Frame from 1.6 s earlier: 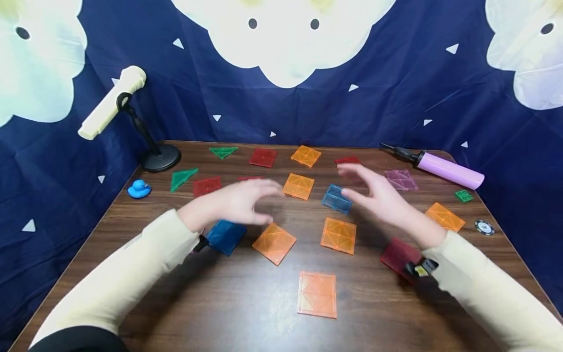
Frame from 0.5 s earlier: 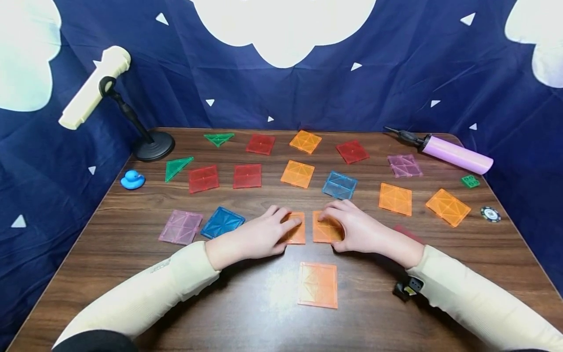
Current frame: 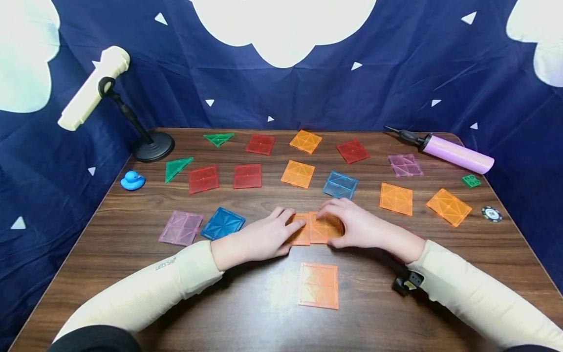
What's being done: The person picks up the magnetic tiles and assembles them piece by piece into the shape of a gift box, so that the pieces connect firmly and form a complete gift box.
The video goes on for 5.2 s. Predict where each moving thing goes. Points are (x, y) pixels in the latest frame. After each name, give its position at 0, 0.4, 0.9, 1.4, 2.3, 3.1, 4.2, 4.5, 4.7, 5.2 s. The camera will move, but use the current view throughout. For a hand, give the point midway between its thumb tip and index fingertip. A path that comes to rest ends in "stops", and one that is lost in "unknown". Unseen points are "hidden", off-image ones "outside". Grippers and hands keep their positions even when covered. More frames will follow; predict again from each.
light blue square magnetic tile: (340, 186) (338, 186) (324, 195) stops
orange square magnetic tile: (297, 174) (297, 174) (297, 174) (297, 174) (301, 172) (290, 192) stops
orange square magnetic tile: (397, 198) (397, 198) (397, 198) (397, 198) (397, 198) (397, 198) (397, 198) (397, 198) (397, 198) (383, 197)
left hand: (292, 234) (292, 235) (292, 235) (292, 235) (295, 185) (289, 211) (289, 218) (289, 219) (290, 219) (298, 224)
right hand: (317, 228) (332, 189) (316, 201) (312, 201) (311, 227) (310, 226) (309, 218) (339, 201) (368, 197) (371, 200)

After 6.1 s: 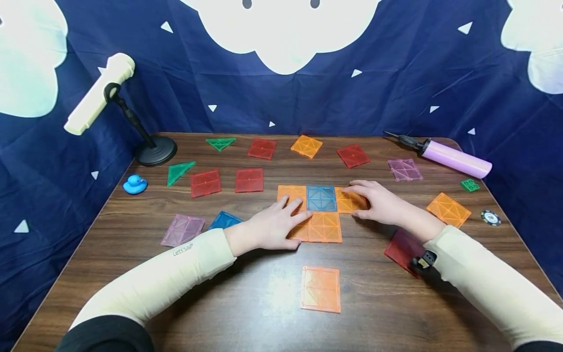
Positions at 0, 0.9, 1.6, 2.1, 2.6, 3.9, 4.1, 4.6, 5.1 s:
red square magnetic tile: (405, 250) (402, 248) (357, 230) stops
dark blue square magnetic tile: (225, 221) (225, 221) (225, 221) (225, 221) (229, 233) (262, 224) (266, 225) stops
red square magnetic tile: (249, 180) (249, 180) (249, 180) (249, 180) (249, 180) (249, 180) (249, 180) (257, 183) (265, 197)
right hand: (343, 202) (386, 247) (344, 234) (340, 230) stops

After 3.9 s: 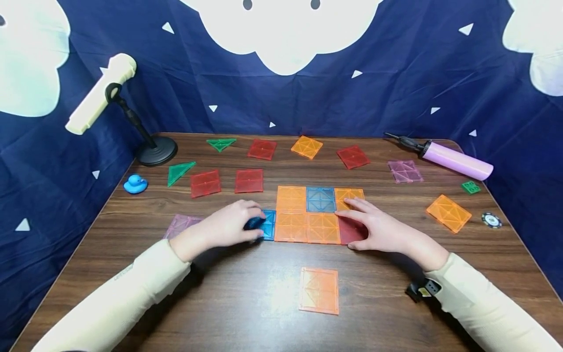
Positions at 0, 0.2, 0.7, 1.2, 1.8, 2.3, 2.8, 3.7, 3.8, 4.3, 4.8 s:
red square magnetic tile: (249, 181) (249, 181) (257, 184) (265, 198) stops
orange square magnetic tile: (307, 148) (307, 148) (307, 148) (307, 148) (307, 148) (306, 147) (309, 150) (318, 171) (317, 172) (318, 177) (320, 176)
left hand: (256, 224) (251, 198) (252, 189) (260, 204) (266, 226) (266, 226) (266, 227) (267, 226) (268, 225) (267, 225) (265, 220)
right hand: (335, 231) (336, 230) (336, 230) (336, 230) (331, 207) (305, 155) (302, 160) (311, 176) (312, 178) (312, 181) (317, 194)

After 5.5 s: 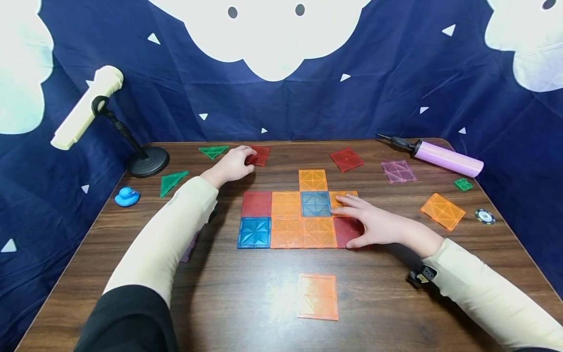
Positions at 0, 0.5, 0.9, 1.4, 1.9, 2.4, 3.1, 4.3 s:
red square magnetic tile: (259, 155) (270, 167) (276, 172) (284, 179) stops
orange square magnetic tile: (318, 296) (318, 296) (318, 296) (318, 296) (318, 296) (318, 296) (324, 267) (323, 265)
purple square magnetic tile: (189, 249) (189, 249) (189, 249) (189, 249) (189, 249) (189, 249) (189, 249) (201, 247)
left hand: (247, 160) (262, 175) (268, 179) (275, 187) (276, 194) (301, 281) (316, 276) (204, 262)

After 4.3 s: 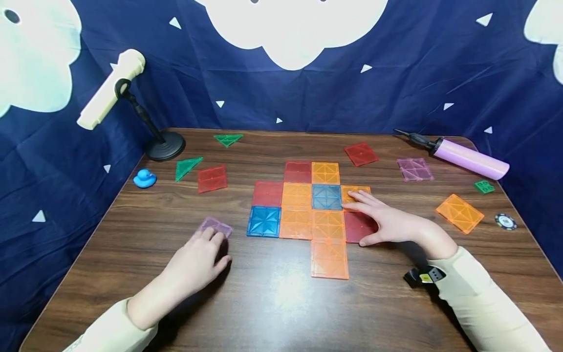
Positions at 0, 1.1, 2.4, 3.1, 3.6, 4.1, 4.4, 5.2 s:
orange square magnetic tile: (355, 197) (355, 197) (355, 197) (358, 195) (353, 189) (349, 187) stops
red square magnetic tile: (359, 227) (359, 227) (359, 227) (363, 224) (359, 219) (353, 216) stops
orange square magnetic tile: (330, 258) (330, 258) (330, 258) (335, 254) (338, 237) (338, 236) (338, 236) (332, 235)
purple square magnetic tile: (213, 233) (280, 264) (302, 262) (304, 254) (298, 243) (291, 232) (291, 231) (296, 234)
left hand: (215, 247) (275, 272) (311, 262) (315, 253) (319, 236) (322, 244) (321, 248) (243, 194)

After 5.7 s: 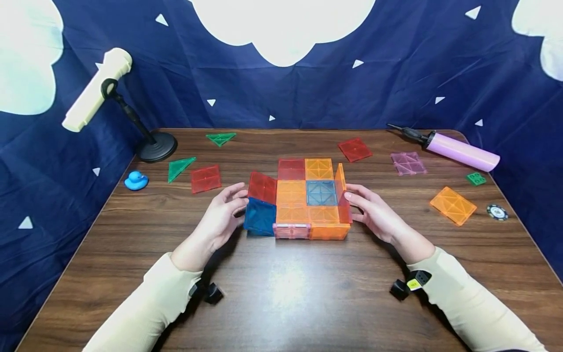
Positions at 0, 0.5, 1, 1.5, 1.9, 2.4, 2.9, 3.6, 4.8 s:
orange square magnetic tile: (292, 216) (292, 216) (292, 216) (292, 216) (284, 208) (285, 194) stops
orange square magnetic tile: (324, 216) (324, 216) (324, 216) (323, 216) (310, 221) (288, 217) stops
light blue square magnetic tile: (321, 193) (321, 193) (321, 193) (321, 193) (325, 202) (320, 214) stops
orange square magnetic tile: (291, 193) (291, 193) (291, 193) (291, 193) (301, 189) (313, 191) stops
orange square magnetic tile: (340, 182) (340, 182) (340, 182) (341, 183) (347, 200) (328, 230) (322, 234) stops
red square magnetic tile: (345, 209) (345, 209) (345, 209) (345, 209) (330, 228) (290, 234) (284, 234) stops
dark blue square magnetic tile: (259, 217) (268, 213) (272, 212) (273, 207) (268, 191) (284, 174) stops
red square magnetic tile: (262, 188) (270, 184) (275, 181) (275, 180) (287, 172) (313, 171) stops
orange square magnetic tile: (319, 169) (319, 169) (319, 169) (319, 169) (339, 180) (349, 211) (354, 217) (353, 223) (340, 212)
red square magnetic tile: (291, 169) (291, 169) (291, 169) (291, 169) (314, 168) (344, 188) (345, 190) (347, 194) (335, 182)
orange square magnetic tile: (328, 232) (328, 232) (328, 232) (328, 233) (302, 236) (269, 214) stops
purple square magnetic tile: (292, 232) (292, 232) (292, 232) (292, 232) (273, 217) (267, 185) stops
left hand: (238, 192) (258, 198) (265, 204) (266, 211) (254, 193) (259, 167) (259, 197) stops
right hand: (338, 189) (338, 189) (340, 185) (336, 165) (350, 188) (343, 212) (357, 188) (362, 199) (338, 179)

